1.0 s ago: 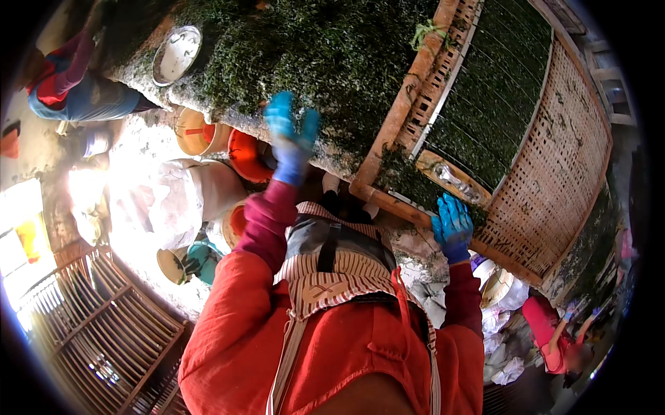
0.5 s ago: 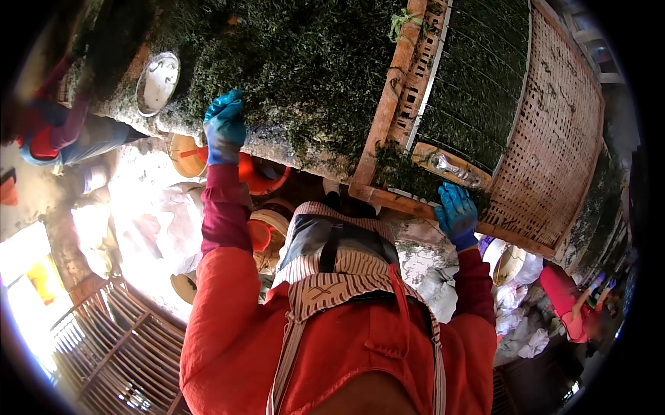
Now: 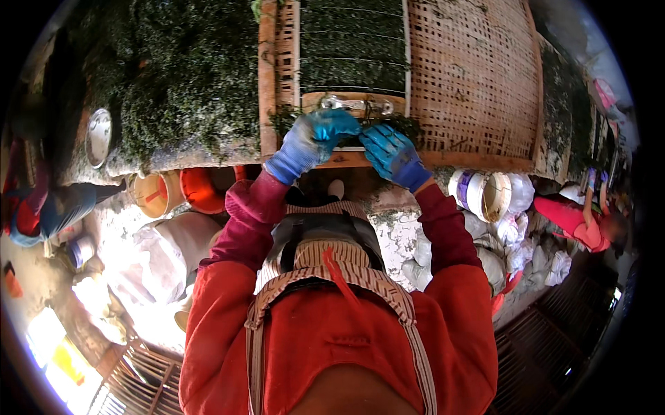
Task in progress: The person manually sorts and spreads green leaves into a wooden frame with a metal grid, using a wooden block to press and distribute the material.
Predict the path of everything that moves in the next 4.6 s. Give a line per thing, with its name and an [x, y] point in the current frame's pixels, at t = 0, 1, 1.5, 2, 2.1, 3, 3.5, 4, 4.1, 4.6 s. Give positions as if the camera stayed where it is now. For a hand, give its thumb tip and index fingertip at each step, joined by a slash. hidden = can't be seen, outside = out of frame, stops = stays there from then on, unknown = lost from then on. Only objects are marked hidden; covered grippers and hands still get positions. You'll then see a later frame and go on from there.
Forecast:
handful of green leaves: hidden hidden hidden hidden hidden hidden [130, 139] [383, 128] [389, 133] hidden
left hand: [324, 133]/[339, 125] [320, 154]/[314, 135] [292, 147]/[291, 105] [394, 170]/[417, 152] [366, 170]/[374, 144] [168, 121]/[161, 117] [141, 146]/[133, 135] [352, 134]/[365, 122] [359, 140]/[366, 121] [379, 162]/[383, 139]
right hand: [370, 155]/[364, 139] [350, 157]/[342, 138] [315, 154]/[313, 132] [320, 160]/[318, 140] [331, 161]/[328, 139] [389, 154]/[399, 135] [386, 154]/[394, 135] [415, 141]/[423, 127] [412, 143]/[421, 127] [413, 148]/[424, 110]

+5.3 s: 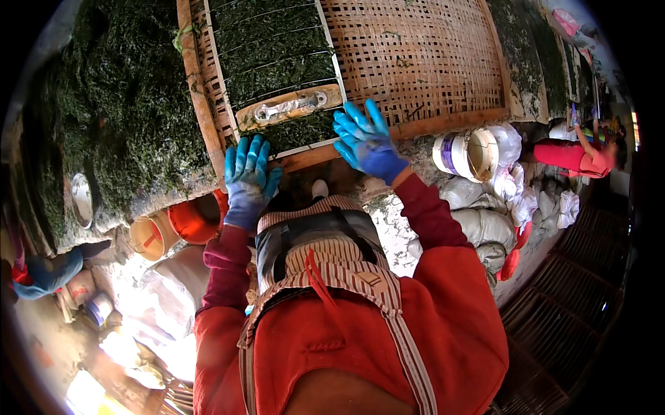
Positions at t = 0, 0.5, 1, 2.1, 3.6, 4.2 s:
wooden block with metal handle: [289, 107] [289, 107] [289, 107] hidden outside hidden
ladder-like metal grid frame: [271, 44] [271, 44] [271, 44] [271, 44] [266, 8] outside
left hand: [276, 166]/[267, 140] [281, 166]/[268, 140] [268, 169]/[261, 146] [276, 104]/[265, 83] outside unknown
right hand: [343, 137]/[340, 119] [293, 153]/[294, 126] [339, 143]/[329, 117] [286, 115]/[280, 88] [368, 160]/[370, 158] [366, 156]/[369, 153]

